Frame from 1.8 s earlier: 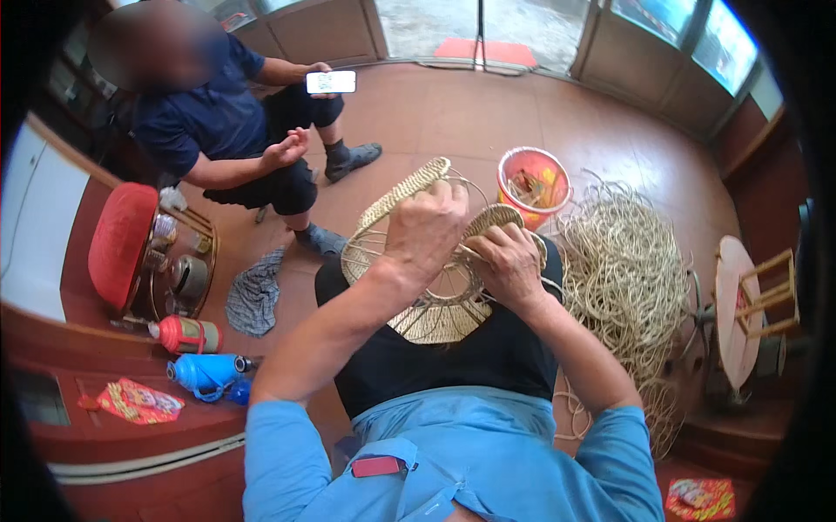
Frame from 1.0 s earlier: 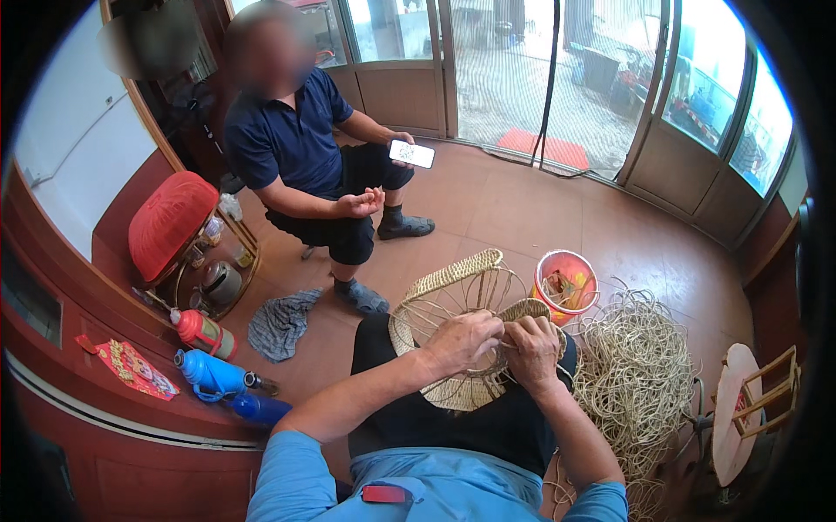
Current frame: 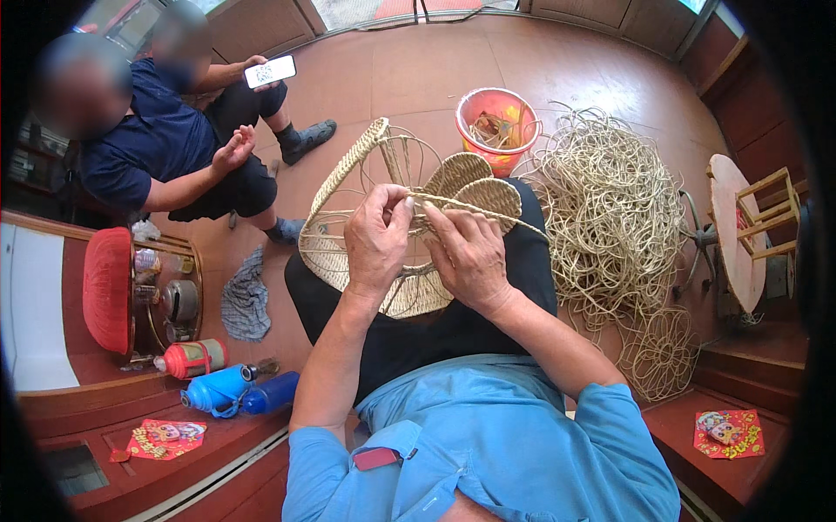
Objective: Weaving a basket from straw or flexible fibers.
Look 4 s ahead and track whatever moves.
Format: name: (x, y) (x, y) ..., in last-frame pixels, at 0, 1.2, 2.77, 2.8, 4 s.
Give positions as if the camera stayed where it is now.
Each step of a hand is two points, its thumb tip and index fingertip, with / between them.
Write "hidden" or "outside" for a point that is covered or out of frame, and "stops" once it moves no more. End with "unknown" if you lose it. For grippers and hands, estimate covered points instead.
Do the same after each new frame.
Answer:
long straw cord: (438, 201) (444, 204) (348, 231) (343, 227) (369, 218)
left hand: (407, 200)/(406, 196) (411, 224)/(411, 193) (317, 244)/(314, 241) (305, 250)/(305, 245) (358, 224)/(351, 217)
right hand: (435, 241)/(429, 206) (433, 234)/(429, 219) (390, 246)/(379, 221) (388, 245)/(376, 220) (382, 238)/(374, 229)

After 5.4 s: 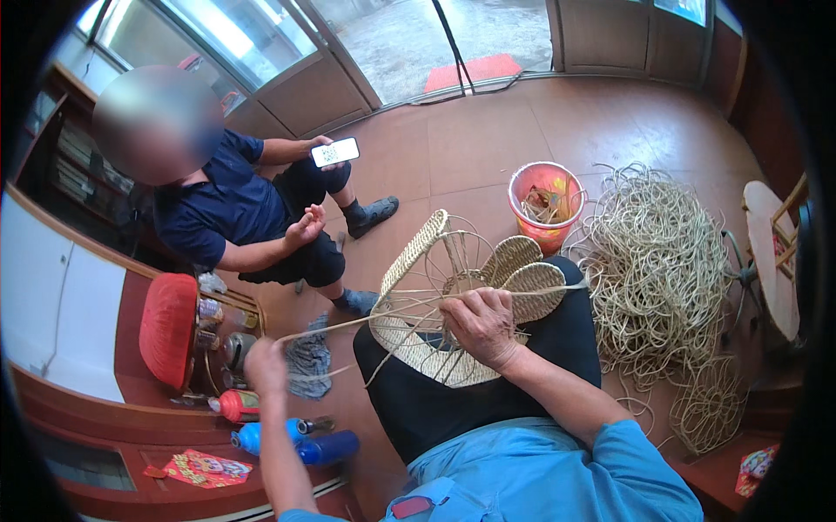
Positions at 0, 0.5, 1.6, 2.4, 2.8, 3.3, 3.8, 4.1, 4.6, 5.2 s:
long straw cord: (359, 320) (418, 314) (335, 347) (390, 314) (384, 307) (409, 309) (384, 387) (386, 309) (346, 320) (388, 368)
left hand: (277, 343)/(275, 350) (401, 327)/(393, 312) (224, 414)/(230, 421) (418, 320)/(414, 303) (445, 287)/(431, 273) (374, 330)/(379, 321) (273, 444)/(270, 447) (373, 352)/(366, 346) (304, 367)/(305, 359) (349, 370)/(346, 361)
right hand: (446, 314)/(446, 309) (446, 313)/(444, 306) (447, 299)/(451, 296) (444, 301)/(444, 294) (455, 303)/(457, 295) (452, 303)/(450, 296) (461, 306)/(460, 299) (463, 297)/(460, 291) (460, 299)/(460, 292) (450, 303)/(451, 296)

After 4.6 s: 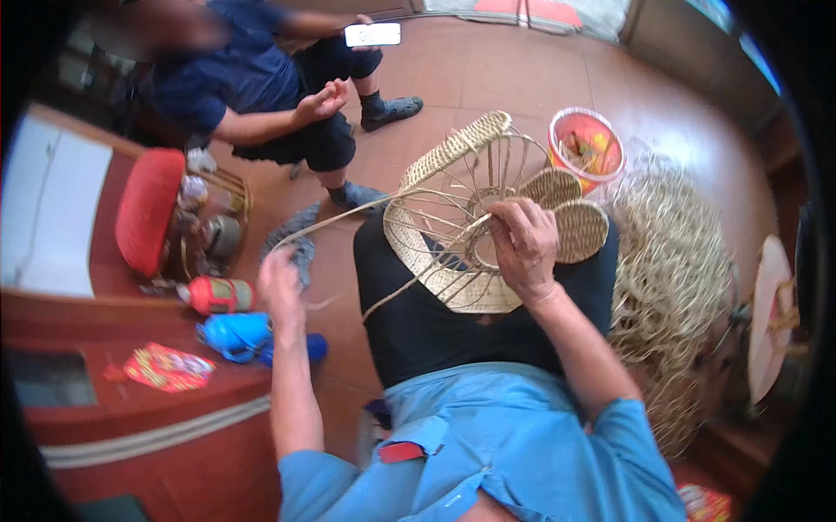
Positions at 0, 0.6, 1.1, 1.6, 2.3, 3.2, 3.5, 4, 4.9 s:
long straw cord: (342, 214) (381, 276) (336, 242) (386, 289) (406, 230) (422, 225) (520, 207) (604, 182) (540, 183)
left hand: (286, 261)/(289, 252) (338, 271)/(336, 261) (270, 286)/(268, 276) (459, 295)/(462, 273) (476, 226)/(478, 201) (482, 229)/(478, 210) (492, 215)/(496, 200) (518, 216)/(515, 212) (529, 213)/(521, 213)
right hand: (489, 217)/(492, 209) (477, 218)/(482, 210) (480, 212)/(485, 203) (486, 208)/(491, 198) (485, 193)/(485, 181) (494, 217)/(500, 194) (537, 216)/(541, 203) (683, 184)/(687, 171) (541, 204)/(566, 150)

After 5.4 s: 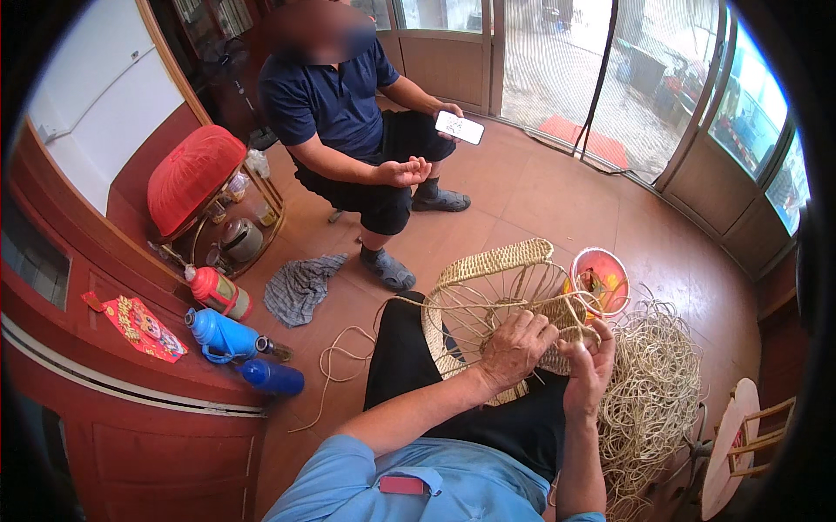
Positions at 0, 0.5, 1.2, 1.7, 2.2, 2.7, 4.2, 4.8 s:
long straw cord: (575, 313) (646, 377) (508, 309) (601, 362) (588, 369) (550, 314) (553, 319) (587, 324)
right hand: (579, 341)/(598, 316) (734, 430)/(733, 426) (563, 329)/(567, 316) (686, 391)/(686, 387) (678, 453)/(680, 451) (560, 322)/(561, 313) (554, 329)/(575, 292) (605, 343)/(618, 310)

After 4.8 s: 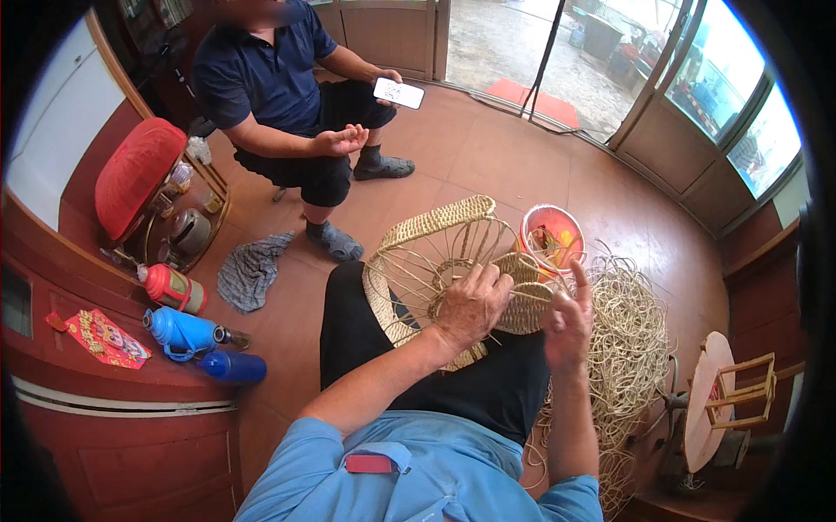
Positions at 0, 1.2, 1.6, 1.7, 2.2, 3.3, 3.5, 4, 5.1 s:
long straw cord: (542, 281) (504, 289) (536, 319) (515, 312) (532, 298) (514, 292) (490, 277) (452, 256) (434, 254)
left hand: (509, 293)/(503, 285) (483, 278)/(480, 273) (487, 281)/(482, 276) (487, 280)/(482, 275) (489, 269)/(491, 263) (463, 283)/(481, 260) (447, 274)/(461, 249) (409, 241)/(416, 225) (419, 264)/(413, 254)
right hand: (563, 299)/(574, 265) (534, 257)/(527, 256) (642, 417)/(644, 412) (625, 439)/(629, 433) (531, 361)/(537, 339) (477, 304)/(485, 283) (475, 301)/(480, 276) (465, 308)/(465, 274) (449, 292)/(454, 267)

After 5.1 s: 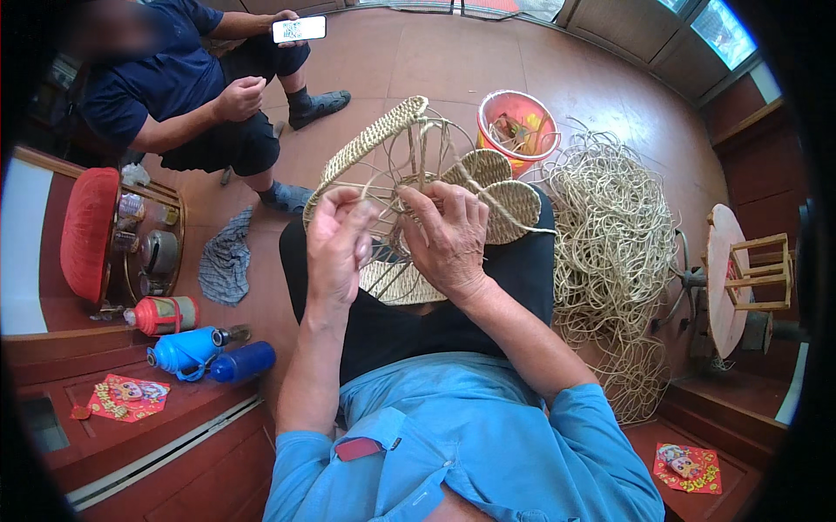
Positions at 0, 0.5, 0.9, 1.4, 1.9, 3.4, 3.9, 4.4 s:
long straw cord: (379, 185) (281, 235) (362, 201) (296, 212) (360, 216) (243, 273) (212, 263) (312, 255)
left hand: (365, 202)/(356, 192) (163, 270)/(168, 272) (324, 213)/(317, 200) (212, 236)/(209, 244) (329, 217)/(313, 207) (104, 376)/(106, 387) (66, 371)/(67, 381) (128, 304)/(131, 292)
right hand: (412, 220)/(405, 192) (400, 213)/(399, 205) (404, 209)/(406, 202) (413, 202)/(416, 192) (411, 202)/(411, 192) (407, 195)/(413, 195) (399, 193)/(405, 191) (405, 201)/(409, 196)

